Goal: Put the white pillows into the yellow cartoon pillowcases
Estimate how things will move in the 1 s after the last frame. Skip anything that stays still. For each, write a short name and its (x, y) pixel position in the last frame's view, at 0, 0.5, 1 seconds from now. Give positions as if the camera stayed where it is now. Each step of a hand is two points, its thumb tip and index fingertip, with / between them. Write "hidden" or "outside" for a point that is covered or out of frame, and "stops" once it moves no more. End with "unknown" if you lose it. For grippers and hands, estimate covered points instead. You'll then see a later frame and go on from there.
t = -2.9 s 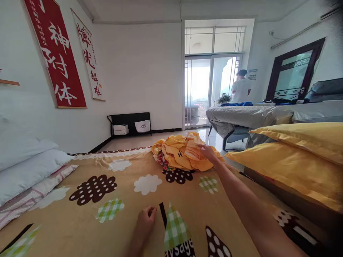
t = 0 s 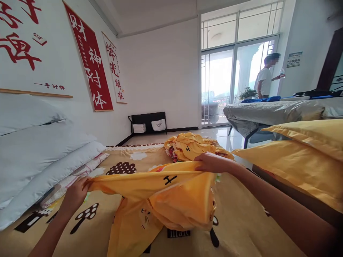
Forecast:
yellow rabbit-print pillowcase: (161, 196) (156, 198) (146, 192)
left hand: (95, 180)/(93, 182) (114, 135)/(113, 136) (104, 107)/(100, 107)
right hand: (196, 170)/(200, 173) (168, 170)/(163, 156) (173, 163)/(177, 165)

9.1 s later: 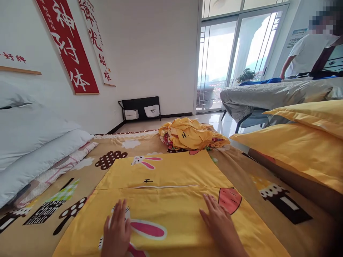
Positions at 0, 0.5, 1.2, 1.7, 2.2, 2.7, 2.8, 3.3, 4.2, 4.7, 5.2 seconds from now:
yellow rabbit-print pillowcase: (167, 203) (167, 203) (167, 203) (167, 203) (167, 203) (167, 203) (167, 203) (167, 203) (167, 203) (167, 203) (167, 195)
left hand: (125, 220)/(127, 203) (108, 225)/(105, 212) (157, 173)/(157, 166) (130, 164)/(127, 161) (148, 167)/(151, 160) (142, 164)/(141, 159) (140, 163)/(138, 159) (153, 174)/(154, 167) (101, 198)/(103, 189) (124, 203)/(132, 192) (159, 184)/(162, 178)
right hand: (202, 212)/(202, 199) (205, 218)/(207, 202) (164, 172)/(164, 166) (196, 158)/(197, 153) (150, 167)/(148, 162) (188, 159)/(189, 154) (198, 159)/(199, 155) (180, 171)/(180, 165) (212, 192)/(208, 181) (200, 202)/(195, 193) (158, 200)/(156, 198)

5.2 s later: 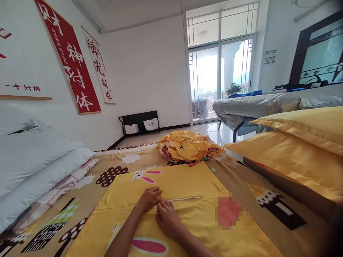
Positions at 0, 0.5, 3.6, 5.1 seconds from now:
yellow rabbit-print pillowcase: (169, 211) (168, 211) (171, 238) (171, 238)
white pillow with dark side panel: (47, 178) (47, 178) (112, 176) (196, 151)
left hand: (160, 200)/(163, 193) (160, 192)/(159, 192) (72, 217)/(76, 220) (87, 181)/(88, 172)
right hand: (159, 216)/(157, 214) (159, 220)/(157, 222) (153, 189)/(148, 188) unknown

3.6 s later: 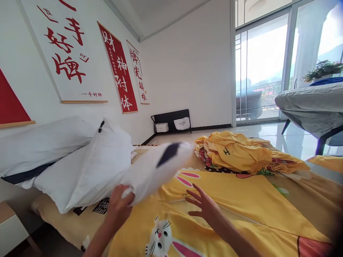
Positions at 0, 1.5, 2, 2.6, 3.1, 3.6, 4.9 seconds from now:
yellow rabbit-print pillowcase: (198, 218) (198, 218) (198, 218) (198, 218) (198, 218) (198, 218) (210, 241)
white pillow with dark side panel: (153, 170) (261, 160) (260, 193) (274, 218) (292, 209) (284, 212) hidden
left hand: (127, 199)/(130, 202) (137, 171)/(137, 163) (194, 221)/(180, 196) outside/(231, 252) (202, 199)/(198, 194) (206, 202)/(210, 201) (213, 236)/(210, 223)

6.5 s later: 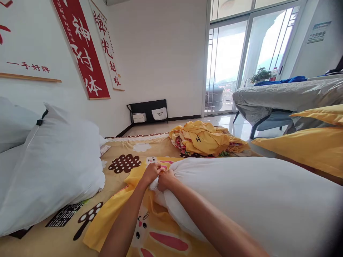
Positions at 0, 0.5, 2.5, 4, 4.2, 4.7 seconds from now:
yellow rabbit-print pillowcase: (155, 218) (157, 235) (191, 246) (148, 224) (152, 230) (167, 241)
white pillow with dark side panel: (249, 203) (259, 208) (273, 186) (259, 205) (267, 211) hidden
left hand: (161, 168)/(161, 172) (153, 183)/(154, 182) (182, 214)/(180, 217) (157, 174)/(157, 169) (156, 167)/(156, 165) (174, 162)/(172, 156)
right hand: (161, 190)/(158, 179) (156, 189)/(154, 177) (168, 192)/(165, 189) (177, 175)/(171, 169) (177, 177)/(173, 175) unknown

